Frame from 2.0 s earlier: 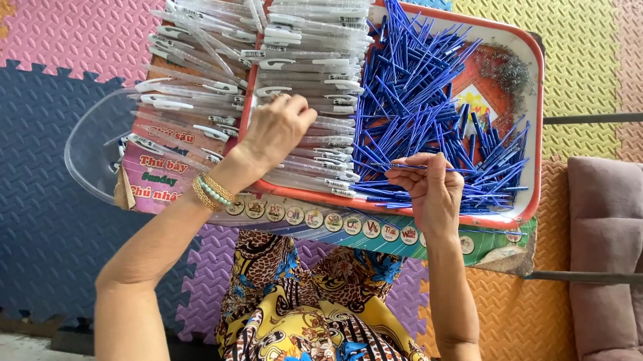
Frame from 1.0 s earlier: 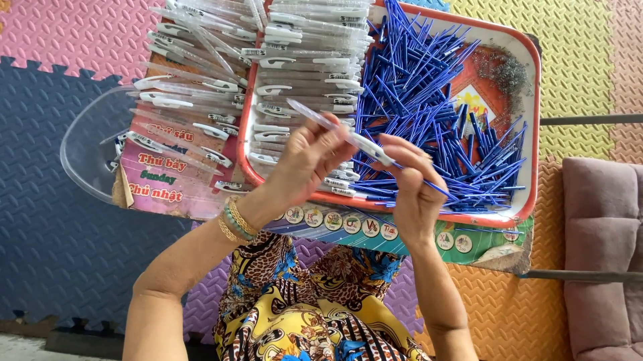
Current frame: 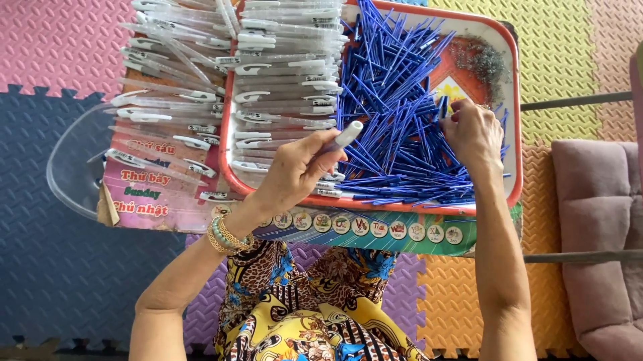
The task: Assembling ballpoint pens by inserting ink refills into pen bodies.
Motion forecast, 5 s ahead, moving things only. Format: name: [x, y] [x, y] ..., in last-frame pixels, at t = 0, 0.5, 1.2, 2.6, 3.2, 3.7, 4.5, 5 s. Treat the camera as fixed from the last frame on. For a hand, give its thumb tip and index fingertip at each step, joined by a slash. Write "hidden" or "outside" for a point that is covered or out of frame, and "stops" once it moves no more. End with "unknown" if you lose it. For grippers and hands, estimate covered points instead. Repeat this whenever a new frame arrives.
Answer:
clear pen barrel with white clip: [337, 143] [331, 146] [327, 160] [321, 163] [319, 163] [321, 167] [323, 155] [168, 164]
dark blue pen plunger: [444, 107] [457, 106] [395, 128] [380, 141] [355, 146] [360, 153] hidden hidden
left hand: [340, 153]/[348, 136] [331, 154]/[344, 129] [328, 162]/[346, 137] [329, 170]/[345, 145] [325, 169]/[341, 143] [327, 174]/[343, 150] [327, 168]/[336, 143] [190, 132]/[196, 131]
right hand: [446, 122]/[454, 110] [446, 109]/[450, 111] [416, 118]/[408, 120] [386, 136]/[395, 121] [356, 154]/[355, 133] [365, 148]/[361, 154] [353, 143]/[357, 133] [432, 136]/[427, 127]

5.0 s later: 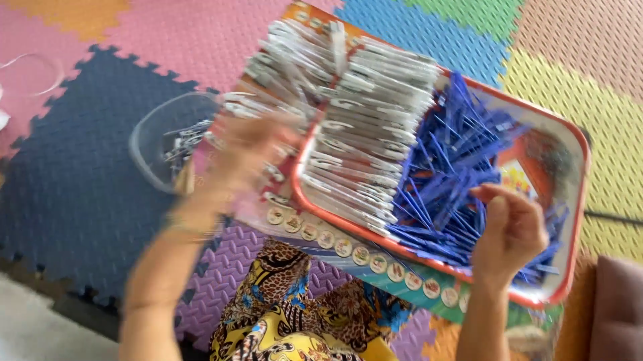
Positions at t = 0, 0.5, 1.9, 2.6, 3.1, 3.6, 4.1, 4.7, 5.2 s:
clear pen barrel with white clip: [243, 158] [154, 139] hidden hidden hidden hidden hidden hidden hidden
thin blue ink refill: hidden hidden [551, 197] [534, 187] [546, 181] [452, 209] [494, 213] [450, 212] [477, 213]
small metal spring: hidden hidden hidden hidden hidden hidden [413, 207] [411, 204] [435, 203]
left hand: [284, 137]/[289, 138] [142, 128]/[119, 107] [346, 187]/[356, 177] [364, 197]/[377, 188] [365, 198]/[376, 188] [425, 216]/[434, 207] [410, 211]/[417, 206] [412, 212]/[417, 201] [372, 143]/[377, 128]
right hand: [497, 202]/[495, 192] [515, 205]/[523, 199] [534, 203]/[534, 208] [519, 196]/[521, 189] [521, 191]/[528, 184] [427, 213]/[430, 209] [498, 211]/[465, 209] [454, 209]/[428, 203] [481, 210]/[459, 202]

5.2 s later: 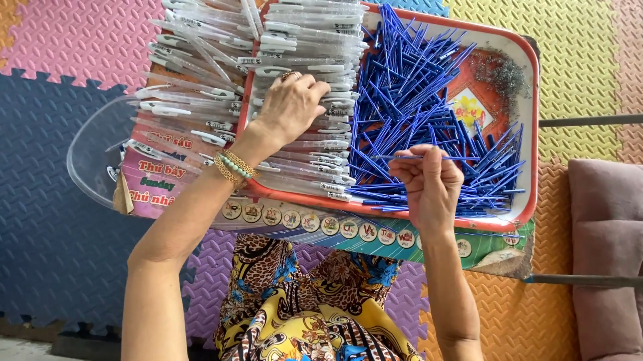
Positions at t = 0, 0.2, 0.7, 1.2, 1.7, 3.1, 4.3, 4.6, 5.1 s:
clear pen barrel with white clip: hidden [310, 104] [355, 137] [364, 125] [349, 144] [345, 141] [340, 145] [343, 142] [348, 145]
thin blue ink refill: [434, 157] [435, 151] [426, 142] hidden hidden hidden hidden hidden hidden
dark blue pen plunger: hidden hidden hidden hidden [428, 143] [421, 135] [400, 140] stops
left hand: [321, 107]/[322, 90] [322, 110]/[327, 99] [359, 143]/[371, 127] [361, 137]/[374, 119] [366, 160]/[373, 130] [360, 152]/[372, 134] [354, 154]/[367, 139] [357, 153]/[368, 136] [359, 157]/[372, 135]
right hand: [437, 153]/[415, 151] [446, 147]/[423, 142] [426, 132]/[408, 133] [436, 145]/[428, 134] [422, 146]/[423, 136] [458, 135]/[459, 132] [410, 139]/[414, 132] [415, 133]/[420, 130] [410, 138]/[411, 130]

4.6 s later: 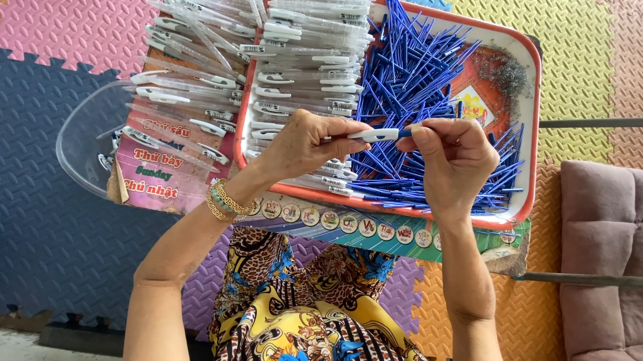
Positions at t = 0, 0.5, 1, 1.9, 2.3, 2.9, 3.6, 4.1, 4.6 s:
clear pen barrel with white clip: [347, 136] [352, 140] [347, 144] [342, 147] [342, 147] [70, 75] hidden hidden hidden
dark blue pen plunger: [406, 133] [409, 136] [397, 137] [399, 138] [400, 137] [65, 27] hidden hidden hidden
left hand: [361, 147]/[372, 131] [363, 151]/[376, 130] [354, 154]/[368, 136] [353, 155]/[363, 135] [356, 157]/[366, 138] [86, 92]/[81, 80] unknown
right hand: [420, 129]/[425, 126] [415, 134]/[416, 126] [404, 133]/[401, 133] [413, 130]/[408, 134] [405, 135]/[405, 130] [448, 146]/[449, 138] [485, 130]/[480, 117] [470, 125]/[472, 121] [473, 122]/[476, 117]

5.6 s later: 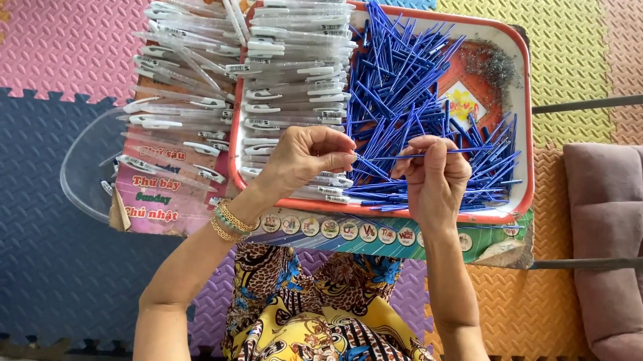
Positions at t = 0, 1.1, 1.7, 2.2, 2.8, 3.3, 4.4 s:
clear pen barrel with white clip: hidden hidden [299, 106] [333, 135] [336, 154] [339, 149] [329, 164]
thin blue ink refill: [432, 153] [418, 157] [427, 175] [425, 180] hidden hidden hidden
dark blue pen plunger: hidden hidden hidden hidden hidden [472, 119] [401, 141]
small metal spring: [358, 156] [378, 154] hidden hidden hidden hidden hidden
left hand: [351, 159]/[352, 144] [305, 148]/[308, 140] [289, 100]/[282, 73] [313, 121]/[309, 110] [336, 166]/[343, 150] [339, 160]/[353, 134] [340, 171]/[355, 147]
right hand: [442, 146]/[415, 146] [405, 149]/[388, 149] [421, 173]/[404, 160] [393, 162]/[376, 153] [419, 143]/[414, 126] [469, 129]/[470, 115] [402, 140]/[408, 116]

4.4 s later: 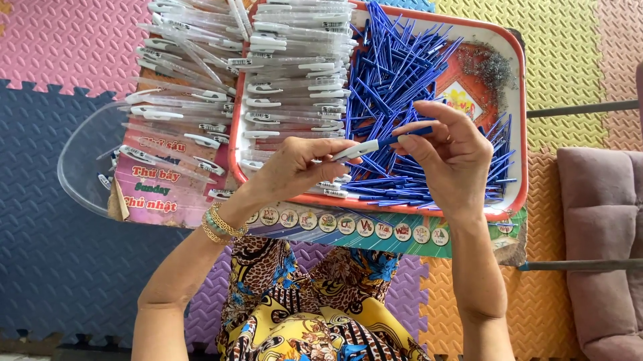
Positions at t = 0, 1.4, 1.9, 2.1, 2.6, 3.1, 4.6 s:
clear pen barrel with white clip: [334, 157] [89, 102] hidden hidden hidden hidden hidden
dark blue pen plunger: [406, 135] [92, 68] hidden hidden hidden hidden hidden
left hand: [345, 165]/[360, 141] [100, 108]/[98, 96] [95, 151]/[64, 136] [94, 124]/[67, 101] [216, 107]/[200, 75] [370, 142]/[375, 123] [357, 140]/[361, 137]
right hand: [407, 135]/[413, 111] [465, 126]/[467, 113] [456, 151]/[460, 151] [478, 137]/[478, 137] [471, 111]/[476, 110] [381, 135]/[385, 129] [392, 155]/[378, 143]

